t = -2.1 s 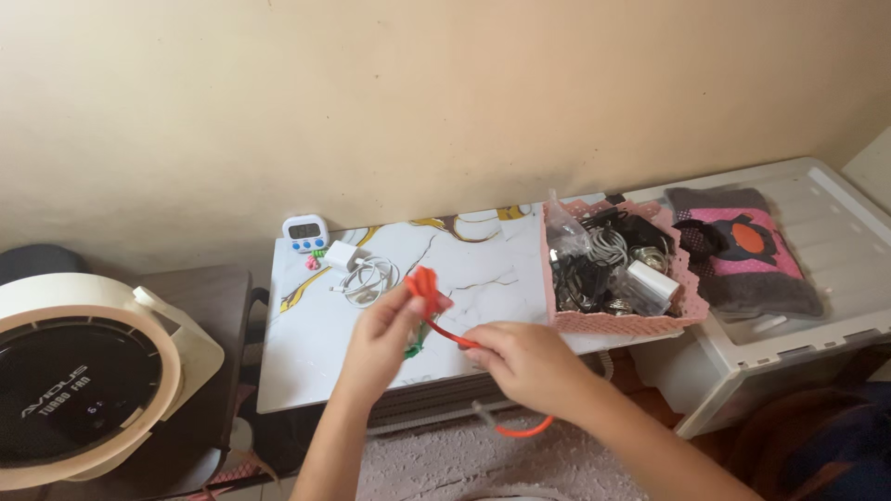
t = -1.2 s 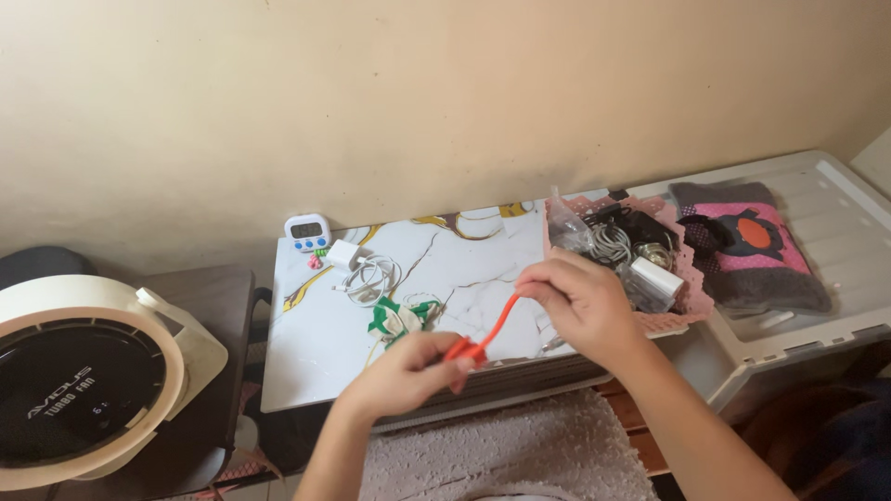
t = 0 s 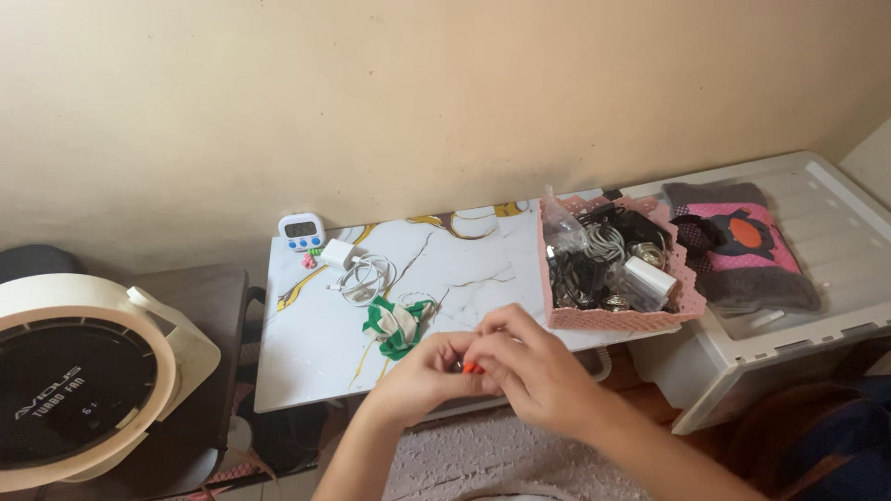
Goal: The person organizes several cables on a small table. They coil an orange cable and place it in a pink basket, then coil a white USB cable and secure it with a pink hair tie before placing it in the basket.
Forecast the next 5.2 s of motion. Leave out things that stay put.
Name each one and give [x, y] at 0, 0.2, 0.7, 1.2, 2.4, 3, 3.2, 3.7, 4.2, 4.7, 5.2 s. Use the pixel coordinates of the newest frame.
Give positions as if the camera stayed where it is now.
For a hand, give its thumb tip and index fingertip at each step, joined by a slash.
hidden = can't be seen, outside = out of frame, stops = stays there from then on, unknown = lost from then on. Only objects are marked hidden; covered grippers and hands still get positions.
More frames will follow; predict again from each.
orange cable: [471, 366] [484, 349] [486, 324] [502, 365] [484, 338] [508, 308] [505, 313] [506, 313] [514, 310] [516, 312] [591, 299]
left hand: [492, 385]/[500, 368] [494, 349]/[500, 338] [489, 335]/[469, 295] [500, 368]/[486, 318] [478, 330]/[493, 319] [485, 327]/[494, 320] [476, 320]/[495, 318] [501, 350]/[503, 314] [504, 338]/[508, 311] [520, 319]/[506, 317] [583, 292]/[594, 292]
right hand: [490, 363]/[473, 355] [495, 319]/[487, 323] [503, 310]/[494, 308] [508, 318]/[509, 313] [504, 335]/[488, 319] [522, 287]/[520, 276] [522, 293]/[518, 280] [524, 296]/[524, 285] [539, 285]/[532, 275] [537, 285]/[531, 281] [593, 291]/[582, 273]

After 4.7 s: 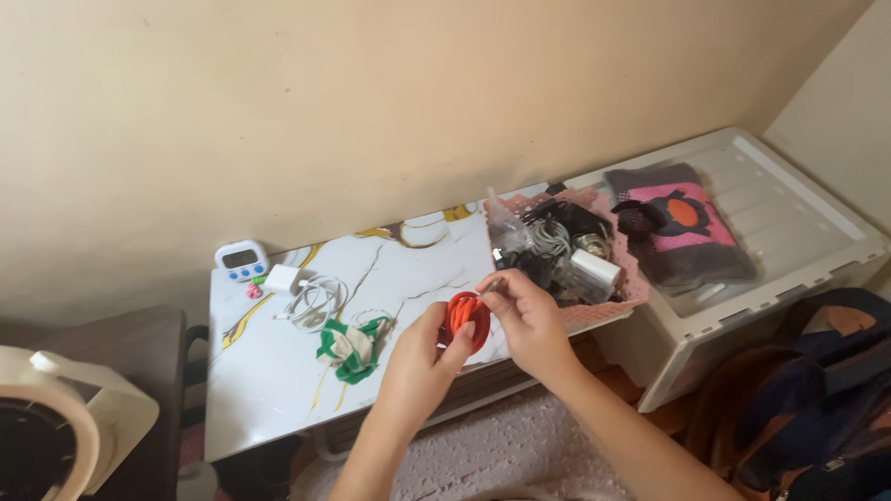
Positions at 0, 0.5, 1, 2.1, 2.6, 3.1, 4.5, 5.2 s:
orange cable: [466, 321] [540, 299] [572, 222] [496, 200] stops
green and white cloth: [351, 348] [351, 348] [351, 348] [351, 348] [353, 353] [313, 377] [530, 220] [530, 220]
pink basket of cables: [564, 260] [564, 260] [565, 262] [541, 237] stops
thin white loop tie: [374, 320] [374, 320] [374, 320] [374, 320] [376, 329] [409, 330] hidden hidden
left hand: [470, 329]/[457, 327] [530, 294]/[542, 292] [550, 278]/[517, 253] [540, 292]/[508, 224] [365, 387]/[348, 351] [281, 386]/[280, 391] [488, 259]/[485, 246] [261, 395]/[264, 388]
right hand: [484, 292]/[478, 288] [541, 290]/[529, 274] [577, 212]/[578, 197] [509, 201]/[500, 199] [392, 339]/[388, 319] [426, 312]/[411, 294] [522, 318]/[497, 304] [306, 324]/[298, 312]

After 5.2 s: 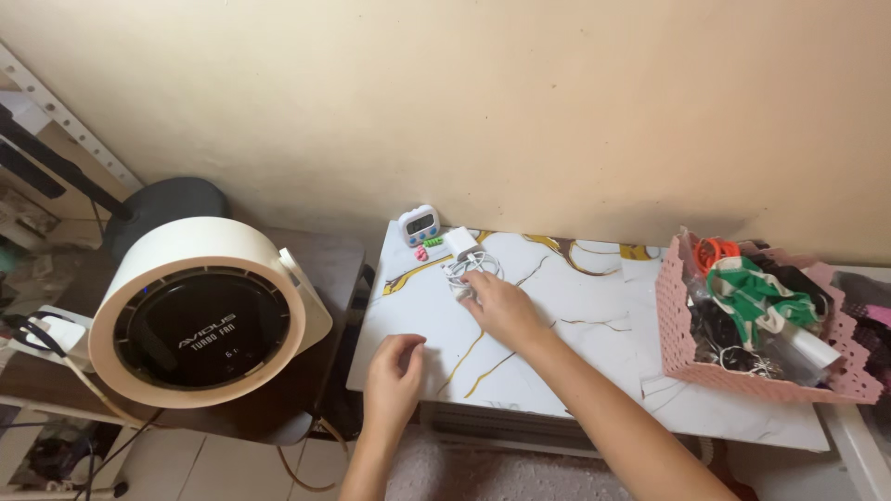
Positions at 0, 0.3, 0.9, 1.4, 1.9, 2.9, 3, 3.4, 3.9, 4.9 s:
white charger with USB cable: [471, 263] [498, 288] [582, 337] [586, 329] stops
white spiral cable protector: hidden hidden [607, 370] [591, 370] [577, 371] [769, 371] [795, 381] [715, 376] [593, 379] [646, 378]
left hand: [417, 347]/[420, 342] [456, 353]/[458, 345] [593, 378]/[587, 350] [580, 377]/[575, 359] [467, 295]/[472, 282] [698, 331]/[714, 318] [722, 343]/[739, 334] [728, 376]/[721, 355] [597, 376]/[595, 369] [569, 363]/[565, 343]
right hand: [468, 299]/[464, 286] [517, 314]/[515, 303] [616, 368]/[604, 354] [600, 373]/[591, 356] [575, 369]/[567, 357] [775, 377]/[770, 354] [799, 385]/[797, 363] [718, 392]/[722, 365] [629, 371]/[625, 355] [656, 376]/[657, 373]

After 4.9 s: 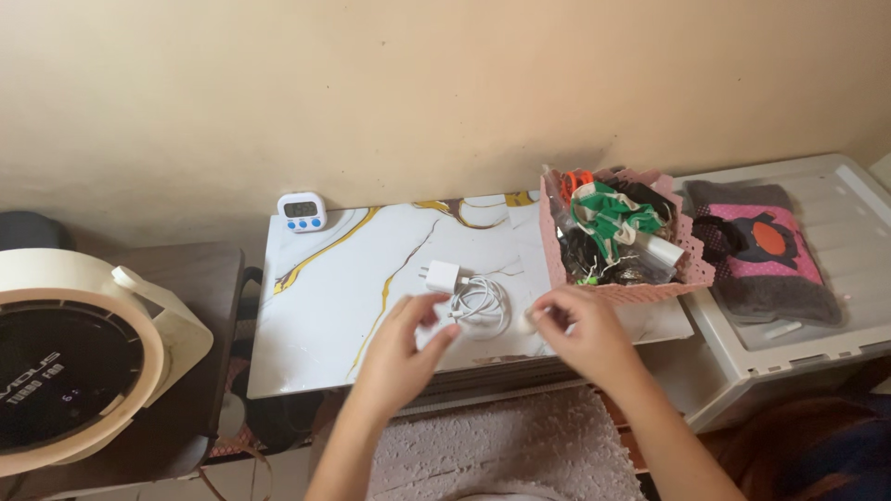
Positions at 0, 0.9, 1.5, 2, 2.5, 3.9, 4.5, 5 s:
white charger with USB cable: [469, 295] [469, 295] [469, 295] [469, 295] [449, 273] [405, 285] [469, 311] [464, 304]
white spiral cable protector: [528, 320] [497, 332] [512, 344] [527, 332] [535, 293] [526, 331] [504, 329] [524, 323]
left hand: [452, 325]/[448, 306] [492, 335]/[502, 348] [509, 357]/[520, 348] [514, 363]/[519, 375] [495, 286]/[472, 289] [228, 243]/[247, 239] [474, 320]/[474, 301] [467, 304]/[468, 303]
right hand: [535, 316]/[537, 313] [509, 335]/[499, 324] [530, 314]/[532, 312] [526, 294]/[532, 284] [528, 294]/[521, 282] [500, 294]/[493, 282] [488, 289]/[478, 282] [528, 274]/[499, 278]

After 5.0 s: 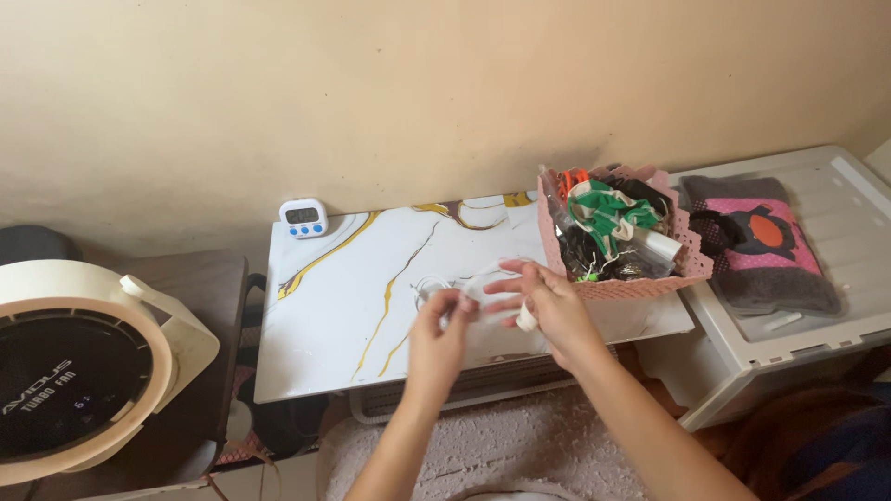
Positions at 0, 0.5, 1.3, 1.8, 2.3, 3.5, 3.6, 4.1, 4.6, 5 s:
white charger with USB cable: [466, 299] [462, 332] [468, 321] [472, 329] [476, 332] [474, 331] [471, 336] stops
white spiral cable protector: [526, 317] [488, 315] [486, 310] [496, 329] [489, 339] [488, 344] [474, 323] [479, 341] stops
left hand: [469, 300]/[470, 299] [467, 298]/[480, 305] [488, 324]/[484, 304] [470, 306]/[467, 307] [479, 311]/[478, 306] [469, 316]/[471, 308] [466, 314]/[470, 304] [462, 312]/[459, 300] [463, 317]/[464, 308] [448, 307]/[463, 316]
right hand: [529, 269]/[500, 274] [507, 309]/[485, 304] [496, 306]/[506, 299] [480, 332]/[483, 311] [502, 320]/[488, 318] [487, 317]/[484, 296] [479, 322]/[473, 309] [474, 314]/[467, 313] [474, 310]/[467, 314] [474, 326]/[467, 325]

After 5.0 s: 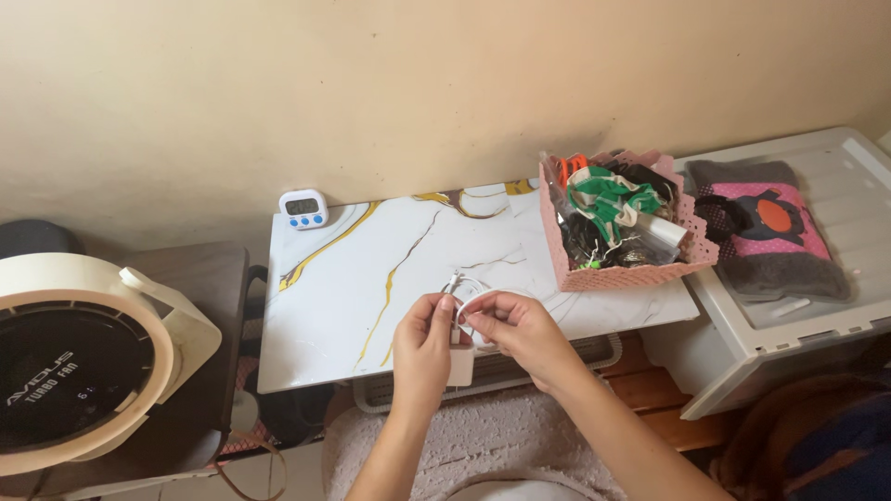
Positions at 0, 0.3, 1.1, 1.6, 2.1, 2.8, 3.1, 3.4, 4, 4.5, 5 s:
white spiral cable protector: [473, 330] [473, 330] [481, 330] [485, 329] [483, 324] [486, 321] [460, 308] [458, 302] stops
left hand: [447, 299]/[461, 308] [451, 300]/[460, 306] [458, 304]/[466, 306] [469, 317]/[468, 303] [475, 324]/[466, 297] [482, 332]/[470, 289] [462, 307]/[454, 282] [460, 309]/[459, 287] [462, 312]/[459, 293] [453, 309]/[460, 291] [442, 305]/[456, 298]
right hand: [472, 318]/[465, 317] [472, 313]/[468, 314] [481, 313]/[475, 309] [489, 307]/[483, 304] [486, 300]/[489, 285] [488, 303]/[485, 297] [475, 309]/[465, 312] [475, 314]/[466, 303] [474, 309]/[465, 304] [468, 310]/[460, 312] [466, 319]/[458, 318]

